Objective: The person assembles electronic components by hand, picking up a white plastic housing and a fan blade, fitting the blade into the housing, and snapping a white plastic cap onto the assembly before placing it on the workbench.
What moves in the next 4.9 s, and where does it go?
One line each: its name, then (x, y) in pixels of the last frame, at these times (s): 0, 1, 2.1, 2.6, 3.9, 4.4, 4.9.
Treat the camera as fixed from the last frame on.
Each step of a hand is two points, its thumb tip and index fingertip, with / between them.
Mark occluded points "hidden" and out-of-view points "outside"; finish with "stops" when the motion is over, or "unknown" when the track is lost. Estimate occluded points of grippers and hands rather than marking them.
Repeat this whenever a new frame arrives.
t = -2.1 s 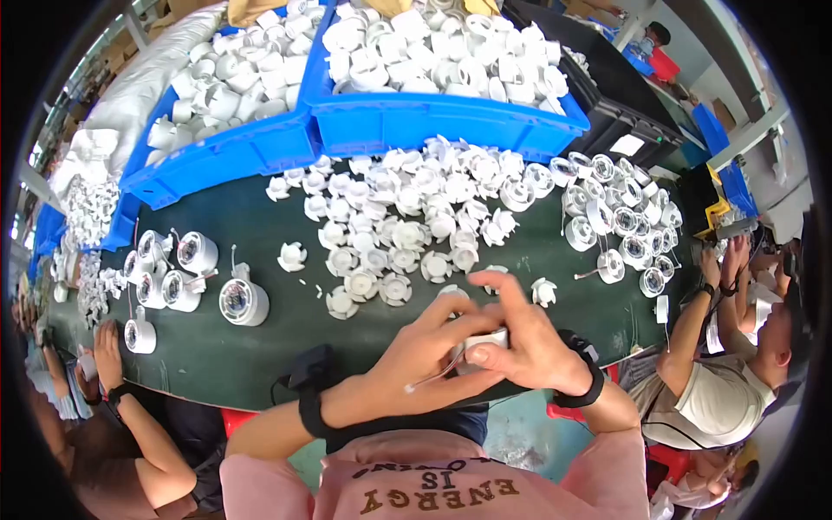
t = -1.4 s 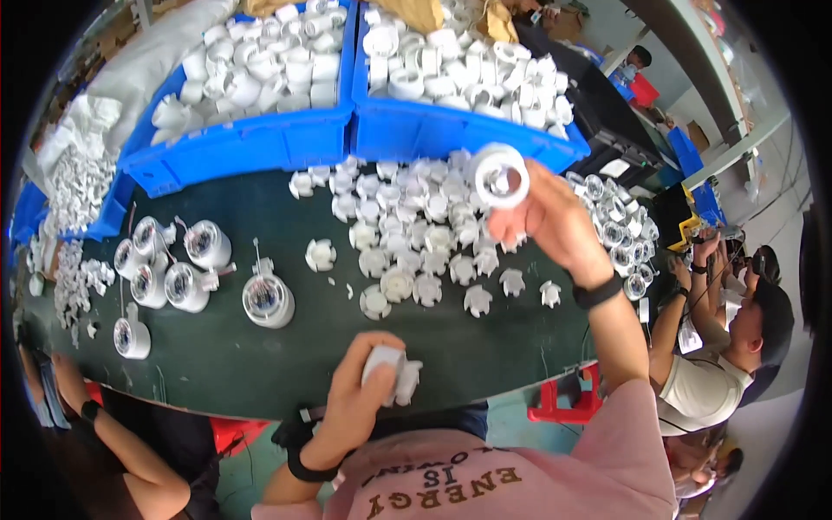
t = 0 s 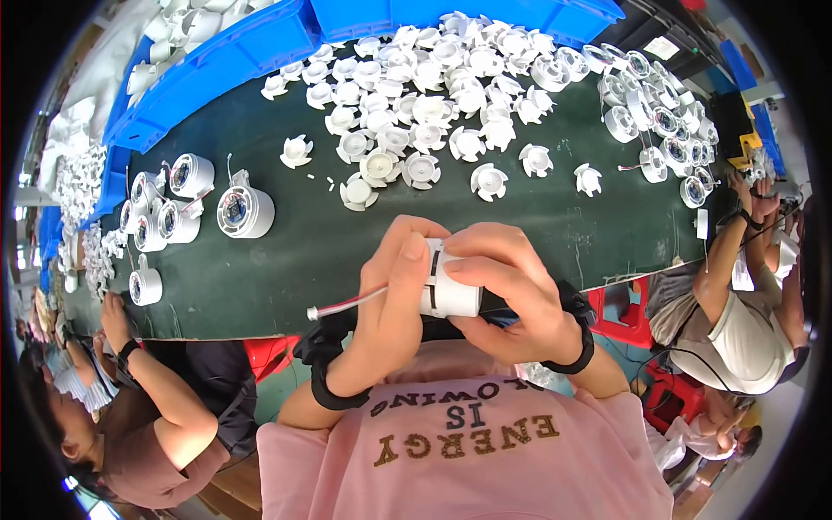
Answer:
white wired motor housing: (419, 277) (428, 311) (534, 284) (496, 262) (264, 232) (237, 215) (237, 215)
white plastic ring cap: (458, 279) (473, 315) (534, 256) (474, 253) hidden hidden hidden
white outer shell with grille: hidden hidden (198, 21) (446, 242) (273, 231) (248, 216) (248, 216)
white wired motor housing: (620, 123) (620, 123) (620, 123) (620, 123) (619, 124) (627, 168) (608, 224)
left hand: (408, 233)/(439, 244) (435, 299)/(456, 267) (207, 22)/(202, 30) (412, 279)/(455, 186) (247, 217)/(260, 208) (223, 216)/(203, 196) (573, 207)/(590, 185)
right hand: (466, 305)/(461, 269) (449, 339)/(451, 315) (506, 277)/(555, 232) (470, 307)/(494, 206) (612, 133)/(636, 124) (630, 157)/(627, 143) (614, 228)/(626, 202)

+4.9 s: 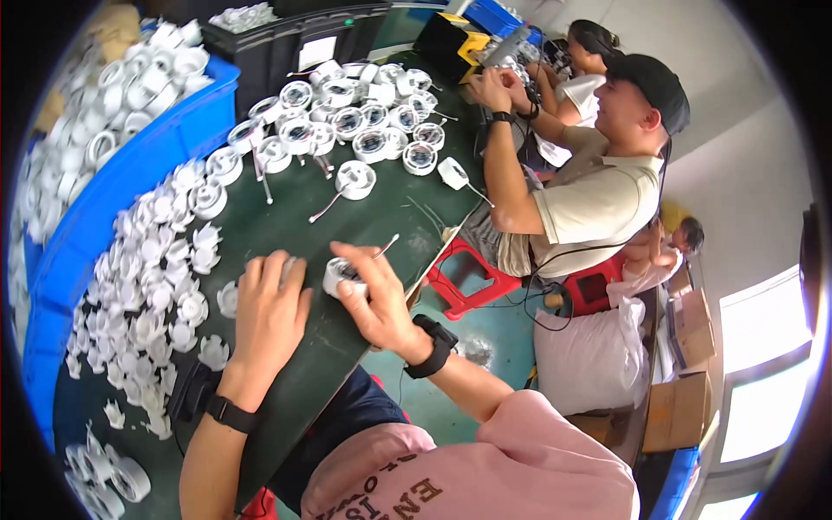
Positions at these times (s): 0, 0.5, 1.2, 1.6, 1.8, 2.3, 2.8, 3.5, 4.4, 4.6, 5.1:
white wired motor housing: (343, 278) (356, 256) (324, 260) (320, 265) (310, 268) (225, 474) (243, 504) (229, 484) (233, 486) (234, 487) hidden
white fan blade: (286, 276) (286, 276) (286, 276) (286, 276) (287, 284) (262, 399) (256, 495) (236, 478) hidden hidden hidden
white plastic ring cap: hidden hidden hidden hidden hidden hidden (201, 56) (258, 466) (257, 468) (259, 470) (248, 453)
left hand: (303, 293)/(299, 264) (294, 303)/(281, 281) (235, 464)/(234, 454) (249, 469)/(241, 455) (244, 463)/(238, 452) (265, 473)/(237, 445) (210, 491)/(235, 465) (216, 478)/(217, 448) (221, 483)/(225, 455) (226, 481)/(226, 454) outside/(229, 490)
right hand: (343, 284)/(340, 247) (365, 257)/(356, 225) (321, 272)/(316, 228) (316, 278)/(313, 235) (312, 276)/(300, 240) (264, 496)/(188, 473) (196, 67)/(214, 47) (239, 466)/(238, 438) (280, 495)/(238, 439) (281, 498)/(238, 442) outside/(237, 504)

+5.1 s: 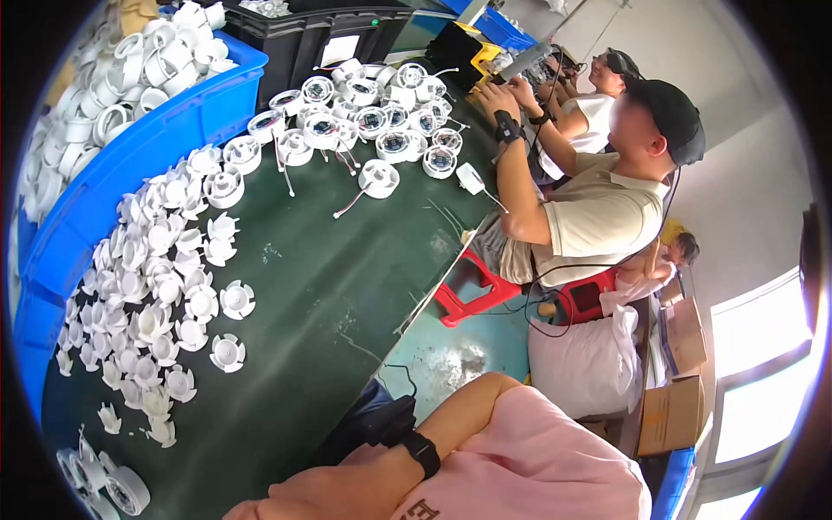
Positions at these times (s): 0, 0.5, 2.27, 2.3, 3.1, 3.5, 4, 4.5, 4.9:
white wired motor housing: hidden hidden (306, 380) (307, 380) (221, 446) (246, 464) (240, 467) (152, 491) (132, 494)
white plastic ring cap: (266, 462) (253, 444) (285, 367) (284, 366) (215, 456) hidden hidden hidden hidden
white outer shell with grille: hidden hidden hidden hidden (187, 450) (231, 472) (222, 458) (153, 487) (138, 488)
white wired motor housing: (378, 178) (378, 178) (378, 178) (378, 178) (378, 178) (378, 178) (378, 178) (375, 185) (252, 272)
white outer shell with grille: hidden hidden (67, 291) (68, 290) (68, 318) stops
left hand: outside/(246, 504) (335, 498)/(224, 455) (95, 321)/(75, 291) (94, 313)/(73, 289) (187, 426)/(162, 445) (222, 500)/(199, 444) (260, 460)/(200, 428) (149, 487)/(132, 470) (195, 495)/(161, 479)
right hand: outside/(255, 519) (284, 490)/(241, 449) (309, 400)/(291, 338) (308, 399)/(292, 338) (250, 457)/(201, 402) (285, 490)/(224, 430) (289, 485)/(238, 439) (372, 192)/(373, 163) (253, 282)/(268, 262)

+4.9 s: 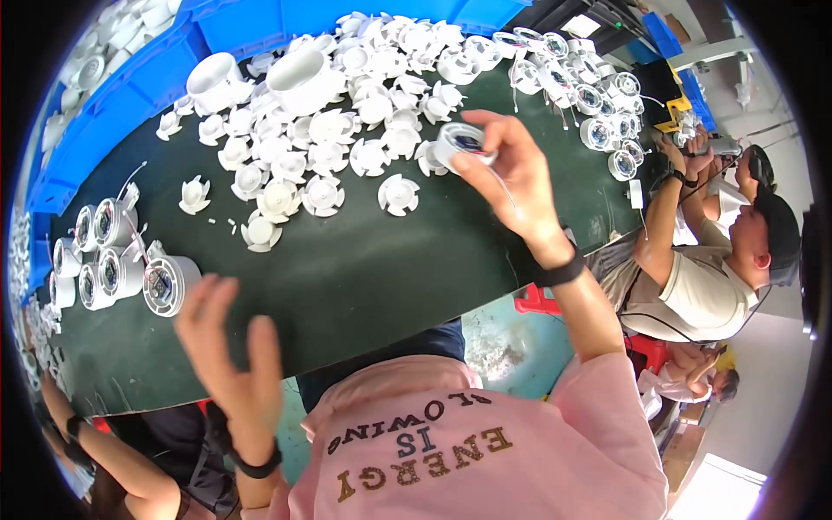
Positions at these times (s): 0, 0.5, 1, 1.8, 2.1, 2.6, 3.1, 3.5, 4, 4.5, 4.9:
white wired motor housing: (462, 147) (521, 178) (509, 178) (303, 335) (264, 355) (286, 374) (317, 322) (340, 333) (367, 356) (490, 275) (505, 261)
white fan blade: (430, 159) (430, 159) (490, 174) (329, 349) (293, 355) (315, 368) (341, 314) (363, 328) hidden hidden hidden
white plastic ring cap: hidden hidden hidden hidden hidden outside (365, 311) (388, 326) (409, 351) (498, 247) (480, 244)
white outer shell with grille: (302, 79) (302, 79) (302, 79) (302, 79) (302, 79) (302, 79) (302, 79) (302, 79) (302, 79) (302, 79) (351, 137)
left hand: (247, 323)/(221, 287) (328, 326)/(323, 306) (334, 324)/(331, 308) (309, 339)/(303, 285) (227, 349)/(267, 300) (266, 357)/(293, 327) (295, 302)/(317, 277) (319, 317)/(342, 284) (367, 339)/(376, 296) (440, 255)/(404, 152) (349, 169)/(346, 96)
right hand: (460, 155)/(483, 148) (526, 183)/(527, 148) (508, 190)/(512, 150) (304, 107)/(291, 78) outside outside (374, 346)/(352, 253) (385, 360)/(372, 284) (400, 400)/(381, 296) (515, 285)/(491, 214) (483, 296)/(503, 209)

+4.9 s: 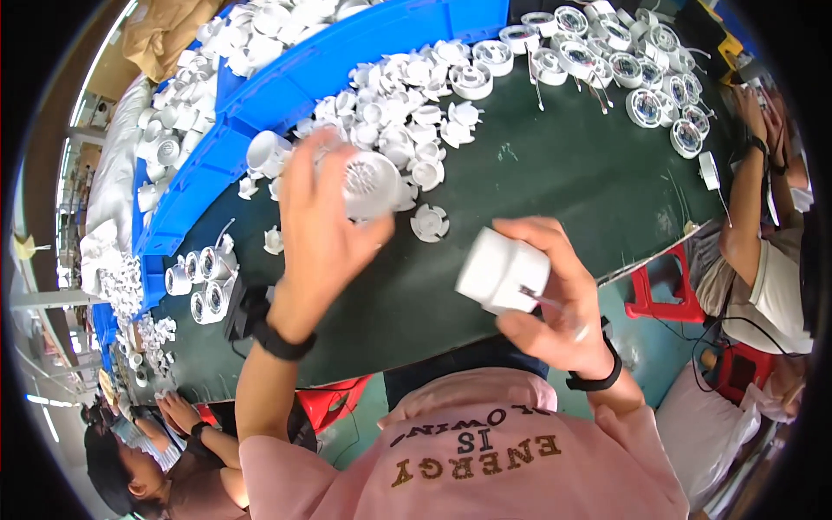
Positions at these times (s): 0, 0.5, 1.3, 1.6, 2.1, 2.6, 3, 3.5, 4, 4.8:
white wired motor housing: (520, 279) (446, 312) (445, 320) (362, 330) (260, 326) (267, 312) (258, 313) stops
white outer shell with grille: (367, 185) (402, 317) (418, 315) (348, 318) (266, 323) (279, 309) (271, 309) stops
white wired motor housing: (686, 138) (686, 138) (686, 138) (686, 138) (632, 163) (539, 207) (438, 211) (439, 207) (393, 276) (315, 365)
white fan blade: (430, 222) (430, 222) (430, 222) (430, 222) (430, 222) (430, 222) (430, 222) (430, 222) (394, 287) (337, 370)
left hand: (381, 207)/(353, 153) (428, 346)/(383, 264) (425, 347)/(395, 283) (347, 330)/(324, 290) (248, 317)/(258, 309) (262, 307)/(266, 302) (291, 365)/(280, 347) (334, 358)/(321, 341) (402, 363)/(350, 318) (290, 370)/(321, 325)
right hand: (494, 316)/(505, 227) (442, 349)/(431, 266) (432, 363)/(437, 289) (567, 264)/(595, 201) (648, 130)/(664, 104) (548, 218)/(547, 168) (450, 219)/(440, 172) (450, 212)/(447, 164) (410, 302)/(373, 240) (313, 9)/(330, 11)

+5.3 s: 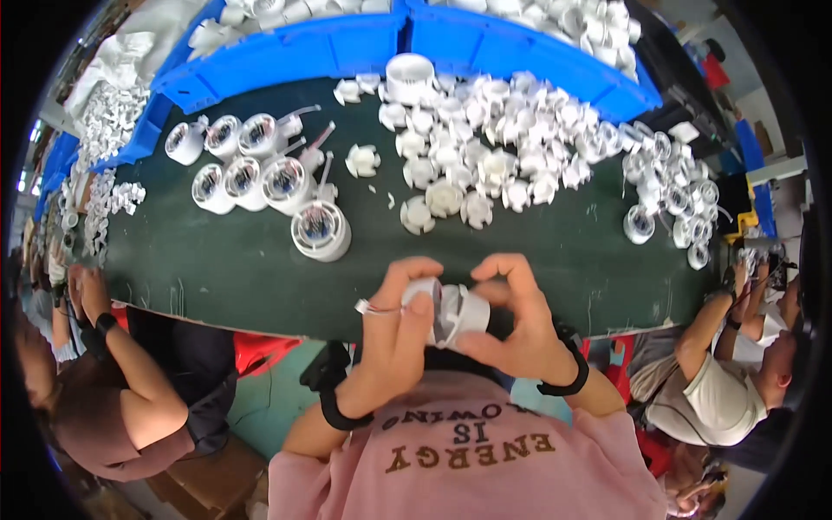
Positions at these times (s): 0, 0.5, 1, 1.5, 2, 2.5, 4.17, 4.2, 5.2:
white wired motor housing: (421, 309) (469, 303) (527, 318) (544, 314) (532, 302) (577, 305) (566, 307) (566, 308) (464, 278)
white plastic ring cap: (468, 317) (483, 309) (521, 323) (524, 322) (517, 307) (535, 289) hidden hidden hidden
white outer shell with grille: (410, 79) (410, 79) (410, 79) (410, 79) (410, 79) (405, 80) (516, 305) (516, 307) (450, 263)
left hand: (425, 294)/(435, 273) (455, 300)/(458, 273) (502, 323)/(503, 276) (507, 274)/(513, 275) (486, 255)/(500, 258) (417, 122)/(385, 68) (510, 328)/(502, 255) (509, 332)/(501, 257) (460, 278)/(432, 231)
right hand: (458, 340)/(474, 282) (477, 322)/(480, 270) (521, 345)/(516, 262) (551, 264)/(501, 240) (541, 263)/(514, 233) (518, 313)/(547, 265) (522, 350)/(529, 272) (520, 351)/(527, 275) (590, 260)/(608, 223)

